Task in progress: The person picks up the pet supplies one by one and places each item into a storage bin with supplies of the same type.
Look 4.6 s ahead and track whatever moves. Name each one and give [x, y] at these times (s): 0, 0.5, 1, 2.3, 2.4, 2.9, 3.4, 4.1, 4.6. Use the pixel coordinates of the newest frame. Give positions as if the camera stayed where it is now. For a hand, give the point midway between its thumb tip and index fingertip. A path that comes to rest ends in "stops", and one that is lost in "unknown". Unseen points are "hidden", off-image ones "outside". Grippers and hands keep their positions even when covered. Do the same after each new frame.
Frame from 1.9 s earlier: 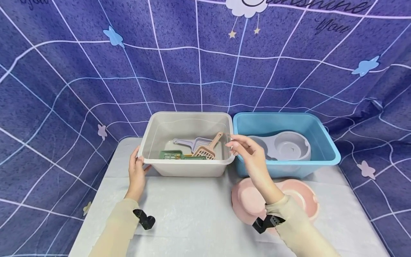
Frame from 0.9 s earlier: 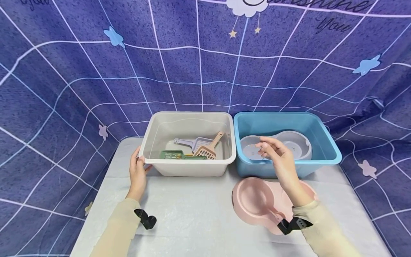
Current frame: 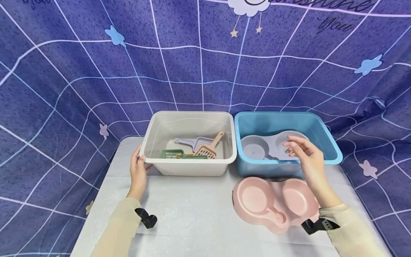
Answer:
left hand: [136, 151] [137, 151] [136, 151] [136, 151] [136, 151] [136, 151] [136, 151] [134, 158] [153, 175]
right hand: [285, 140] [303, 141] [323, 145] [339, 151] [338, 151] [332, 151] stops

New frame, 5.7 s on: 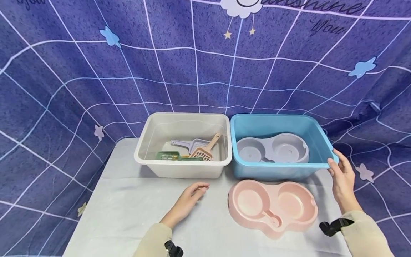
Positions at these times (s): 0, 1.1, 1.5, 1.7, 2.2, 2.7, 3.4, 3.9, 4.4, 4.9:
left hand: [203, 186] [224, 192] [227, 191] [228, 192] [231, 193] [233, 190] [233, 189] [228, 193] [222, 191] [219, 190]

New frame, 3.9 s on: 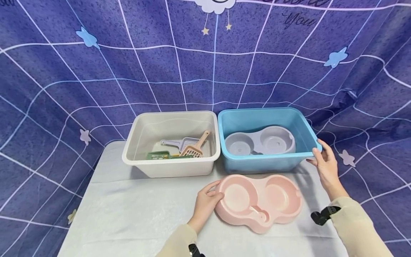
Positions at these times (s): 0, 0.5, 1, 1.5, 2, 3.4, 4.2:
left hand: [218, 188] [212, 186] [209, 186] [205, 183] [202, 175] [192, 134] [201, 116]

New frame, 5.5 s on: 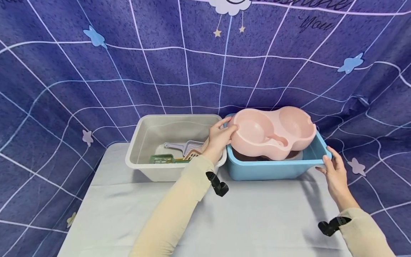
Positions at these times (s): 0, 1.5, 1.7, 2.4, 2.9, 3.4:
left hand: [231, 121] [233, 126] [234, 128] [231, 134] [228, 135] [224, 140]

